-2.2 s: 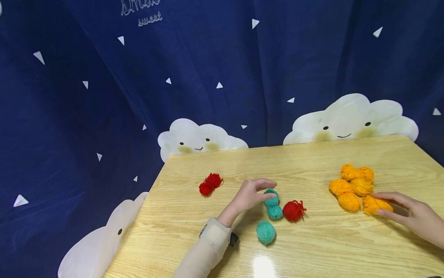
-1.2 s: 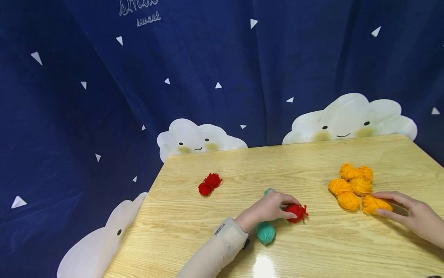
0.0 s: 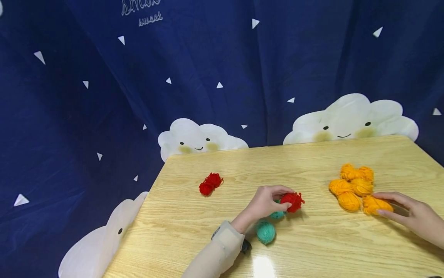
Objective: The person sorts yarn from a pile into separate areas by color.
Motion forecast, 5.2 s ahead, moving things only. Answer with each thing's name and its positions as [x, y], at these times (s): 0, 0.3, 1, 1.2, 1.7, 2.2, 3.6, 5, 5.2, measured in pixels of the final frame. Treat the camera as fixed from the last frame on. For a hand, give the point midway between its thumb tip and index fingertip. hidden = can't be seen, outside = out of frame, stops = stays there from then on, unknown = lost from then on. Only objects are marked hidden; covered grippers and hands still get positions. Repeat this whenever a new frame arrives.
red yarn ball: [291, 202] [275, 196] [226, 188] [217, 187] [212, 187] [212, 189] stops
oblong teal yarn skein: [277, 212] [277, 212] [277, 212] [277, 212] [277, 212] [277, 212] [277, 212] [264, 197] [264, 197]
left hand: [294, 199] [277, 192] [228, 185] [220, 184] [215, 185] [215, 187] stops
right hand: [373, 203] [373, 202] [374, 201] [374, 201] [373, 202] [372, 201] [284, 206] [271, 198] [271, 198]

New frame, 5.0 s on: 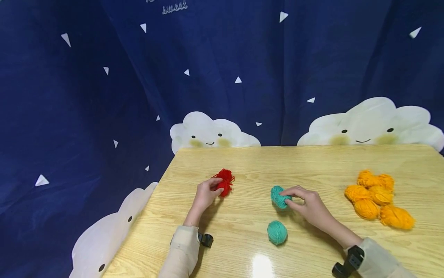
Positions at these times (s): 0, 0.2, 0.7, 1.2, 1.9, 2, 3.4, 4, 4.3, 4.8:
oblong teal yarn skein: [280, 197] [280, 197] [281, 196] [288, 183] [292, 176] stops
round teal yarn ball: [277, 232] [277, 232] [277, 232] [277, 232] [277, 232] [277, 232] [277, 234] [277, 235] [278, 232] [294, 205]
right hand: [285, 199] [285, 198] [286, 195] [293, 182] [297, 177] [297, 178] [275, 227] [276, 229] [278, 224] [294, 199]

